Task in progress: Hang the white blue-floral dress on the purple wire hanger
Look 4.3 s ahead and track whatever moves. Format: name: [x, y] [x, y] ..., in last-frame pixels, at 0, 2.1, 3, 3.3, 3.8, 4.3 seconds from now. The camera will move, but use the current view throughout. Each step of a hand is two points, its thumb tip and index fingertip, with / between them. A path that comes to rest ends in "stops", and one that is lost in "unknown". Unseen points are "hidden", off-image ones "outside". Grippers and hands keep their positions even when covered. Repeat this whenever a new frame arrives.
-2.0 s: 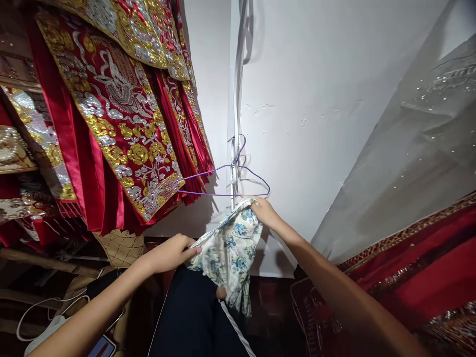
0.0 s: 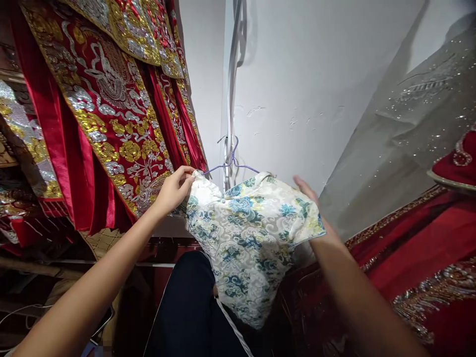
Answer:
white blue-floral dress: [245, 238] [231, 233] [229, 223] [227, 224] [228, 231] [213, 233]
purple wire hanger: [233, 166] [223, 164] stops
left hand: [195, 178]/[197, 173] [214, 210]/[211, 209] [225, 264]/[227, 265] [227, 266]/[229, 271] [220, 220]/[223, 206] [161, 178]/[165, 181]

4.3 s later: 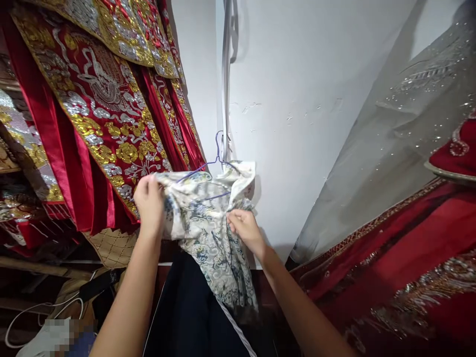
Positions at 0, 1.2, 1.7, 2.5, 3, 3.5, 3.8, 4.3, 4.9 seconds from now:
white blue-floral dress: [210, 230] [229, 252] [222, 239] [220, 235] [232, 227] [233, 230] [238, 232] [196, 296] [222, 224]
purple wire hanger: [218, 162] [218, 162] [218, 162] [222, 160] [218, 158] [217, 162] [191, 168] [193, 210] [218, 161]
left hand: [157, 178]/[162, 181] [207, 247]/[203, 253] [180, 226]/[181, 227] [189, 184]/[196, 178] [175, 180]/[178, 177] [177, 186]/[182, 182] [189, 177]/[191, 177] [218, 198]/[231, 194] [203, 232]/[203, 224]
right hand: [225, 213]/[227, 223] [230, 209]/[226, 194] [245, 206]/[233, 201] [243, 206]/[235, 199] [270, 180]/[266, 185] [278, 188]/[266, 183] [273, 178]/[253, 176] [219, 233]/[219, 197] [243, 200]/[246, 167]

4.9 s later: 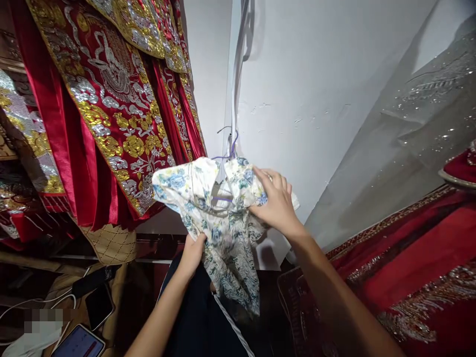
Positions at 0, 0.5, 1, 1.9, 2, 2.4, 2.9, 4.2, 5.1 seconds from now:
white blue-floral dress: [227, 223] [219, 224] [223, 226] [238, 228] [237, 229] [220, 229] [243, 262] [231, 238] [250, 235]
purple wire hanger: [231, 159] [237, 164] [237, 164] [237, 164] [237, 164] [237, 164] [237, 164] [247, 161] [239, 161]
left hand: [207, 231]/[206, 223] [201, 256]/[203, 246] [208, 257]/[188, 244] [227, 211]/[230, 196] [235, 192]/[237, 185] [158, 196]/[164, 202] [230, 232]/[235, 234] [192, 195]/[189, 201] [205, 181]/[209, 181]
right hand: [251, 201]/[255, 167] [229, 243]/[229, 252] [237, 251]/[238, 263] [239, 190]/[235, 198] [240, 189]/[236, 197] [237, 234]/[236, 245] [249, 233]/[233, 245] [266, 210]/[267, 215] [300, 197]/[304, 181]

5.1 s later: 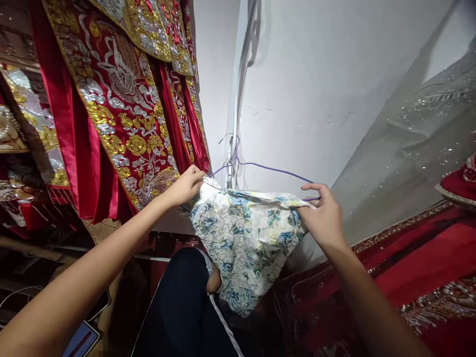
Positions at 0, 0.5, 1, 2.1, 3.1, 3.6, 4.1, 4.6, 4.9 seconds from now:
white blue-floral dress: [244, 238] [242, 234] [242, 237] [190, 284] [230, 229] [215, 224] [225, 223] [224, 224] [219, 222]
purple wire hanger: [237, 164] [230, 161] [232, 166] [180, 220] [224, 164] stops
left hand: [203, 182]/[208, 183] [197, 177]/[194, 177] [184, 184]/[187, 185] [182, 234]/[204, 227] [210, 208]/[202, 195] [208, 242]/[210, 244] [223, 274]/[227, 259] [221, 268]/[220, 262] [217, 269]/[219, 269]
right hand: [296, 203]/[302, 187] [286, 190]/[278, 193] [302, 197]/[285, 196] [245, 218]/[244, 214] [292, 189]/[286, 188] [219, 242]/[217, 259] [222, 256]/[222, 275] [226, 260]/[223, 272] [226, 249]/[225, 262]

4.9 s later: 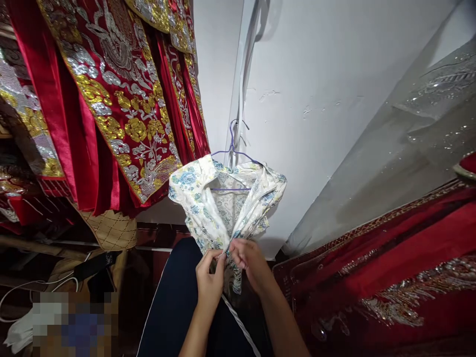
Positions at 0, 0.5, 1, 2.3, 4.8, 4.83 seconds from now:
white blue-floral dress: [225, 211] [223, 211] [239, 225] [242, 250] [241, 222] [244, 222]
left hand: [225, 257]/[227, 257] [222, 257]/[222, 263] [250, 167]/[248, 172] [246, 223]/[245, 197] [193, 161]/[197, 164] [195, 160]/[197, 163]
right hand: [235, 238]/[234, 250] [245, 165]/[241, 173] [252, 175]/[245, 184] [243, 224]/[224, 221] [303, 173]/[277, 169] [305, 168]/[279, 164]

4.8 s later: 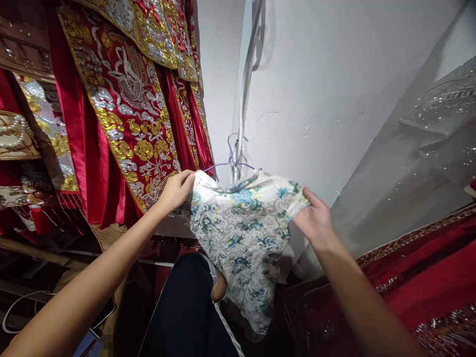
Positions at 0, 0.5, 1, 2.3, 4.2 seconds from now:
white blue-floral dress: [244, 240] [238, 290] [226, 242] [234, 226] [244, 267]
purple wire hanger: [231, 165] [206, 214] [252, 176] [237, 166] [237, 166]
left hand: [196, 177]/[199, 179] [220, 191]/[222, 201] [197, 209]/[215, 209] [226, 269]/[221, 253] [221, 229]/[224, 234]
right hand: [305, 185]/[280, 180] [233, 240]/[233, 204] [269, 218]/[280, 191] [234, 262]/[237, 279] unknown

